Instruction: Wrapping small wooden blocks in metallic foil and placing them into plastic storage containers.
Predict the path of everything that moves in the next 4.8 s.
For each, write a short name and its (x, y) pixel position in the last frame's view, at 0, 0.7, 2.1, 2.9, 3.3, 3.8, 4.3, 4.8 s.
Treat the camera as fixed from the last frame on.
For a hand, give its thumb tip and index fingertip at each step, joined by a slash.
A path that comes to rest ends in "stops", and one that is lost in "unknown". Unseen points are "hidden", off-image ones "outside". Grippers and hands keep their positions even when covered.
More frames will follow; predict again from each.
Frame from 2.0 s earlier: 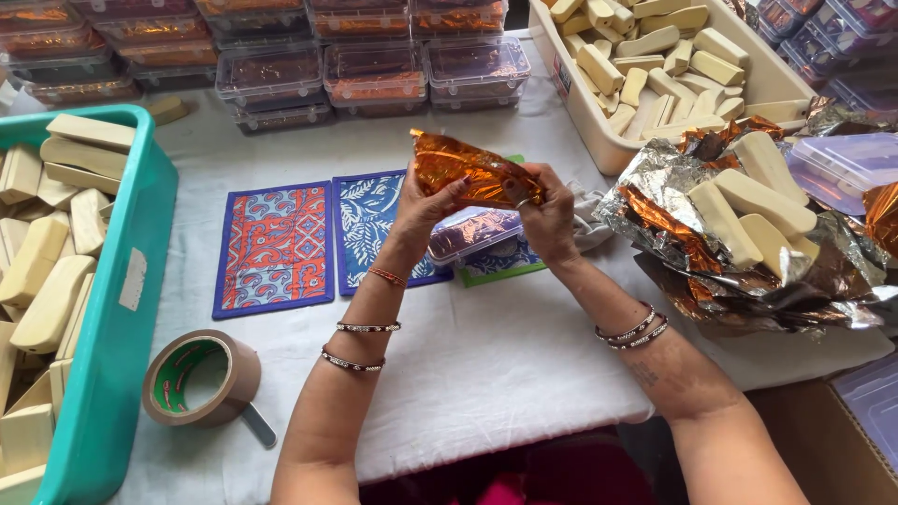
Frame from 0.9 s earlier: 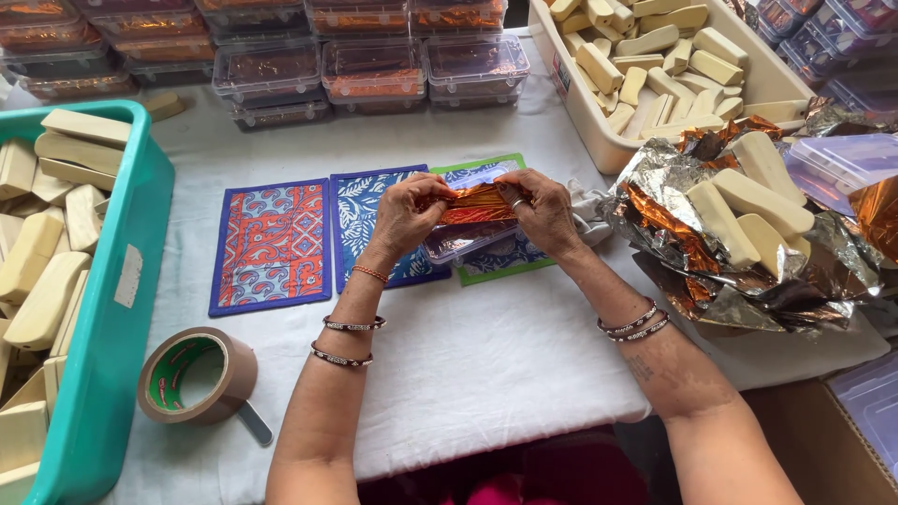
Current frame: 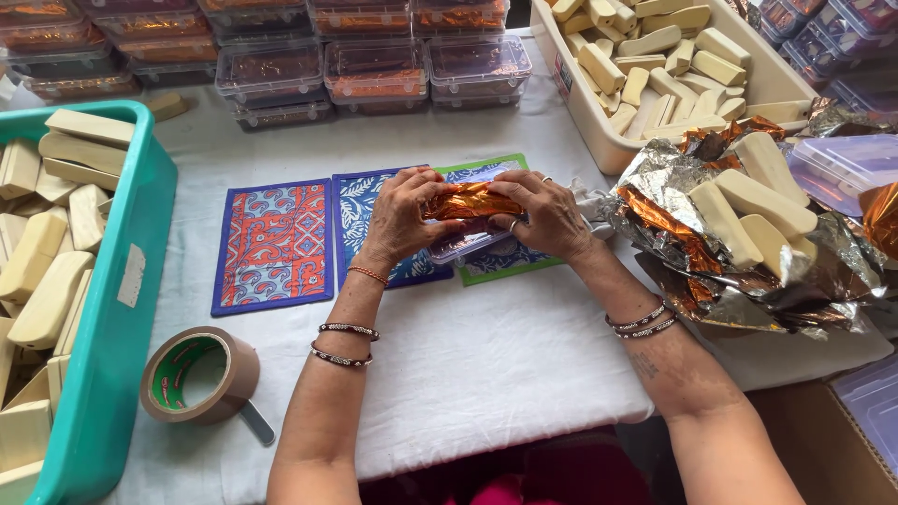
orange foil-wrapped block: (471, 201) (515, 137) (526, 123) (466, 216) (469, 211) (478, 208) stops
left hand: (458, 222)/(451, 189) (462, 278)/(453, 173) (402, 168)/(418, 172) (420, 176)/(439, 180) (452, 218)/(430, 169) (446, 231)/(439, 179) (437, 211)/(457, 182) (439, 234)/(458, 184)
right hand: (492, 223)/(491, 184) (533, 164)/(540, 147) (559, 154)/(554, 134) (502, 216)/(490, 197) (511, 200)/(503, 196) (532, 180)/(524, 182) (563, 156)/(548, 156) (563, 155)/(540, 156)

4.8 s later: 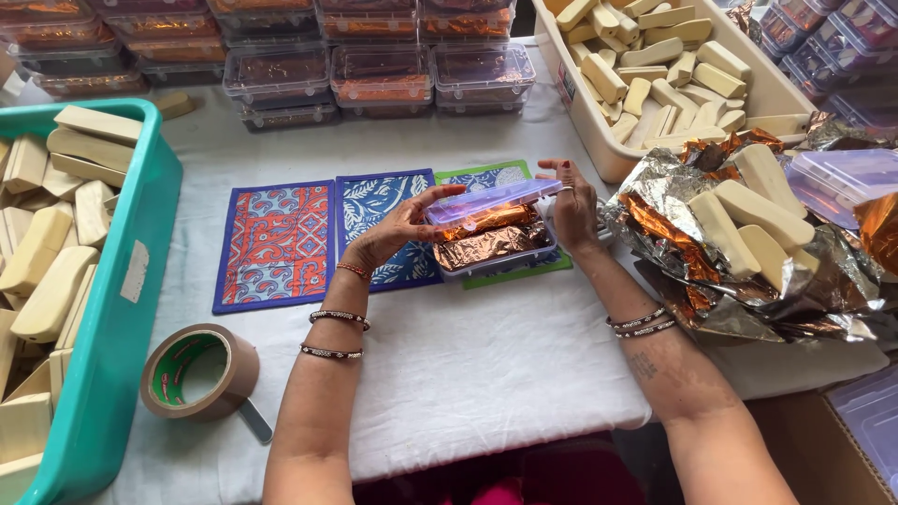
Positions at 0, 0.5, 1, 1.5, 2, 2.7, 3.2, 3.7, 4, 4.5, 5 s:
orange foil-wrapped block: (485, 219) (485, 219) (482, 212) (483, 193) (471, 164) (452, 159) hidden hidden hidden hidden hidden
clear purple lidded plastic container: (492, 227) (493, 230) (488, 230) (485, 208) (472, 179) (455, 173) (480, 182) (451, 193) (472, 187) (457, 197) (478, 190)
white wiping cloth: (603, 219) (603, 219) (603, 219) (603, 219) (603, 219) (565, 216) (305, 268) (411, 187) (351, 199) (430, 187) (358, 193)
left hand: (443, 237)/(463, 188) (460, 253)/(467, 196) (452, 218)/(445, 180) (457, 203)/(430, 165) (430, 178)/(403, 159) (429, 184)/(380, 154) (449, 212)/(410, 171) (443, 202)/(405, 169) (436, 191)/(408, 166) (423, 179)/(412, 173) (421, 179)/(410, 176)
right hand: (567, 161)/(545, 162) (551, 167)/(548, 173) (527, 188)/(523, 179) (539, 172)/(536, 162) (518, 182)/(521, 164) (554, 214)/(572, 191) (444, 193)/(440, 172) (463, 170)/(462, 144) (448, 210)/(447, 177) (472, 167)/(470, 142) (436, 199)/(434, 169)

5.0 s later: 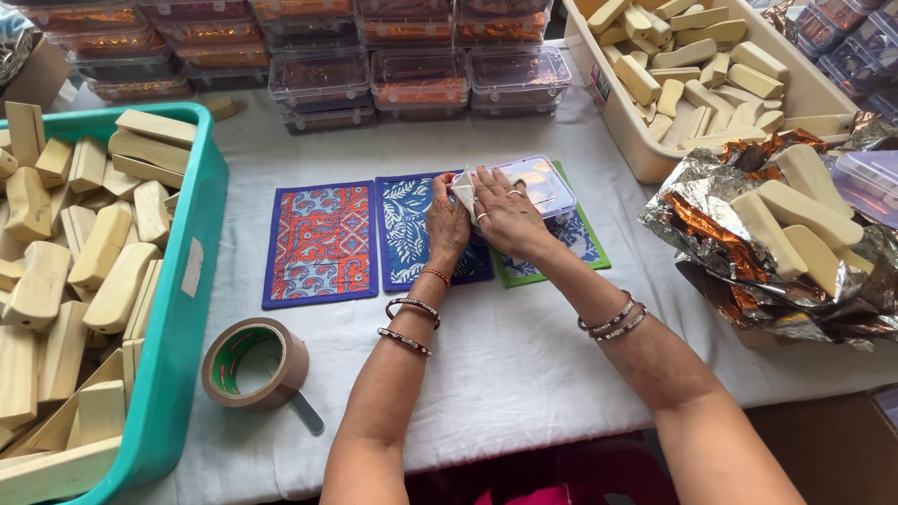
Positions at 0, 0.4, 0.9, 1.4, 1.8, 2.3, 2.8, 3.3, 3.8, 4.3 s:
orange foil-wrapped block: hidden hidden (504, 184) (514, 198) (469, 169) (521, 202) (474, 177) hidden hidden hidden
clear purple lidded plastic container: (522, 192) (506, 199) (507, 198) (515, 210) (473, 179) (522, 215) (478, 185) (502, 189) (491, 194) (489, 197)
white wiping cloth: (469, 194) (531, 181) (553, 184) (561, 166) (534, 203) (562, 163) (548, 174) (461, 201) (493, 183) (517, 173)
left hand: (466, 182)/(454, 178) (468, 185)/(457, 180) (491, 191)/(466, 166) (476, 191)/(473, 167) (434, 181)/(422, 164) (481, 194)/(481, 171) (439, 183)/(426, 166) (448, 185)/(450, 175) (462, 186)/(447, 172) (462, 183)/(450, 172)
right hand: (480, 201)/(478, 172) (529, 170)/(533, 146) (559, 168)/(558, 144) (573, 154)/(548, 151) (544, 168)/(528, 160) (575, 155)/(542, 161) (545, 173)/(549, 160) (470, 231)/(467, 184) (501, 206)/(506, 170) (532, 193)/(529, 159)

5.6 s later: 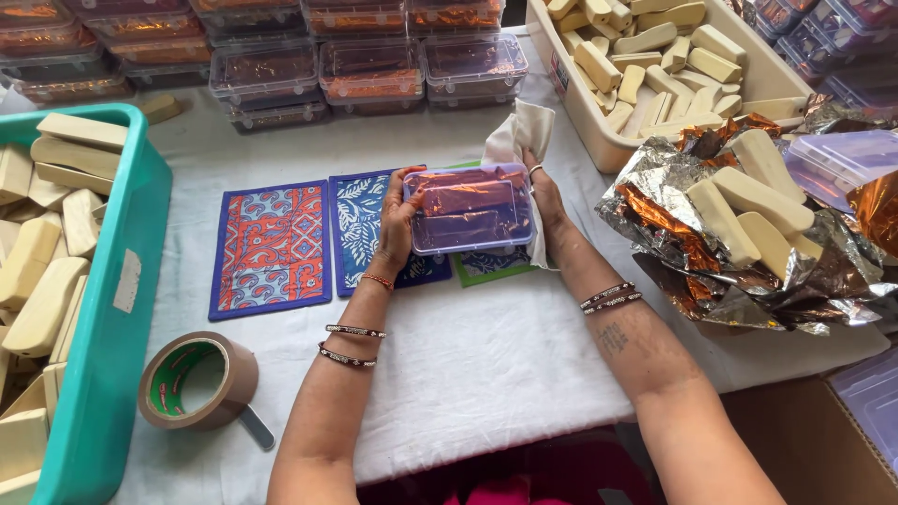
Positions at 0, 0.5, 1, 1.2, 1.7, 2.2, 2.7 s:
orange foil-wrapped block: (466, 195) (414, 166) (464, 194) (417, 170) (466, 194) (439, 169) (429, 190)
clear purple lidded plastic container: (469, 209) (420, 176) (466, 208) (422, 180) (468, 206) (448, 178) (444, 187)
white wiping cloth: (521, 147) (498, 166) (518, 146) (502, 160) (521, 147) (518, 158) (498, 157)
left hand: (417, 189)/(420, 168) (372, 182)/(363, 164) (417, 187)/(423, 169) (382, 181)/(378, 164) (419, 188)/(420, 166) (398, 179)/(393, 174) (436, 196)/(404, 168)
right hand: (526, 149)/(490, 160) (495, 167)/(479, 170) (523, 150)/(484, 160) (493, 168)/(476, 169) (528, 145)/(483, 157) (510, 157)/(494, 157) (497, 163)/(469, 174)

